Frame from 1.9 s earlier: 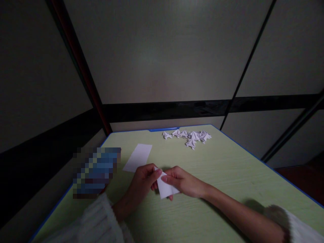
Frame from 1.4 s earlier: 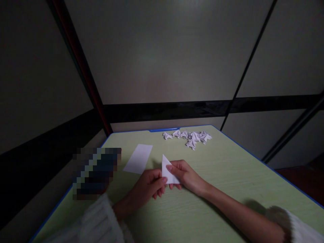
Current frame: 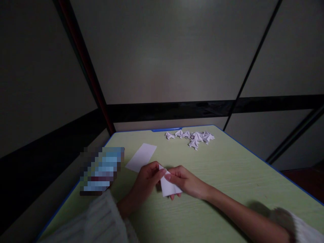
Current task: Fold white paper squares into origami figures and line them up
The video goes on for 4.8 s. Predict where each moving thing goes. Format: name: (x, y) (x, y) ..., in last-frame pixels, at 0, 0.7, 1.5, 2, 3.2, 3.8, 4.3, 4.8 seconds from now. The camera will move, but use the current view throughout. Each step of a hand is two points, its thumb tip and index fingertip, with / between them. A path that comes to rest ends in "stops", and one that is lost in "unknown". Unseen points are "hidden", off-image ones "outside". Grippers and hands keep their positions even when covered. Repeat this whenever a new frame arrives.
folded white paper triangle: (169, 185) (169, 183) (166, 177) (174, 190) (166, 166) (165, 174) (163, 170) (170, 183)
left hand: (167, 170)/(163, 176) (169, 168)/(167, 180) (164, 168)/(161, 181) (172, 176)/(168, 189) (159, 165)/(156, 178) (157, 161)/(163, 160) (161, 165)/(157, 175) (169, 174)/(164, 183)
right hand: (164, 173)/(162, 190) (164, 172)/(163, 191) (167, 169)/(174, 183) (166, 167)/(172, 180) (175, 154)/(176, 176) (170, 171)/(170, 164) (166, 174)/(172, 183) (168, 176)/(173, 177)

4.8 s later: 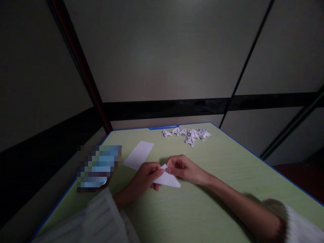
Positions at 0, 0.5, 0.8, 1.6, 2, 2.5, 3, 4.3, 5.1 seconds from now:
folded white paper triangle: (167, 178) (166, 187) (167, 193) (167, 189) (166, 189) (166, 184) (165, 179) (165, 177) (161, 166)
left hand: (165, 169)/(161, 178) (167, 174)/(163, 184) (168, 179)/(163, 189) (167, 178)/(164, 186) (166, 178)/(157, 189) (164, 174)/(161, 186) (164, 171)/(163, 181) (164, 173)/(165, 183) (163, 167)/(163, 166)
right hand: (165, 171)/(170, 172) (167, 174)/(172, 180) (171, 179)/(177, 185) (171, 178)/(172, 182) (168, 176)/(172, 182) (166, 173)/(170, 181) (166, 170)/(169, 178) (165, 168)/(166, 177) (166, 163)/(170, 169)

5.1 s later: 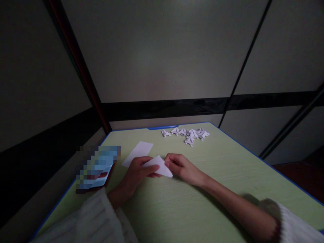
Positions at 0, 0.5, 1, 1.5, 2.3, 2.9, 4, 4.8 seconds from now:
folded white paper triangle: (159, 166) (156, 164) (153, 164) (155, 162) (155, 160) (154, 157) (154, 156) (156, 155)
narrow white paper strip: hidden hidden hidden (162, 161) (162, 164) (160, 170) (161, 170) (159, 177)
left hand: (161, 167)/(162, 167) (164, 165)/(161, 178) (161, 165)/(157, 174) (162, 166)/(157, 178) (163, 164)/(159, 180) (162, 163)/(157, 176) (162, 164)/(158, 176) (162, 166)/(159, 174)
right hand: (165, 164)/(169, 170) (163, 172)/(166, 177) (162, 173)/(172, 178) (163, 171)/(170, 177) (162, 173)/(164, 178) (159, 172)/(161, 180) (160, 172)/(162, 178) (162, 175)/(171, 180)

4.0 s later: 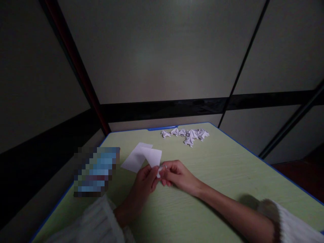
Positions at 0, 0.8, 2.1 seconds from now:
folded white paper triangle: (153, 158) (155, 156) (141, 149)
narrow white paper strip: (160, 172) (159, 179) (158, 184)
left hand: (161, 166)/(157, 178) (162, 168)/(158, 176) (150, 160)/(146, 171)
right hand: (160, 174)/(161, 180) (162, 177)/(170, 182) (163, 177)/(166, 186)

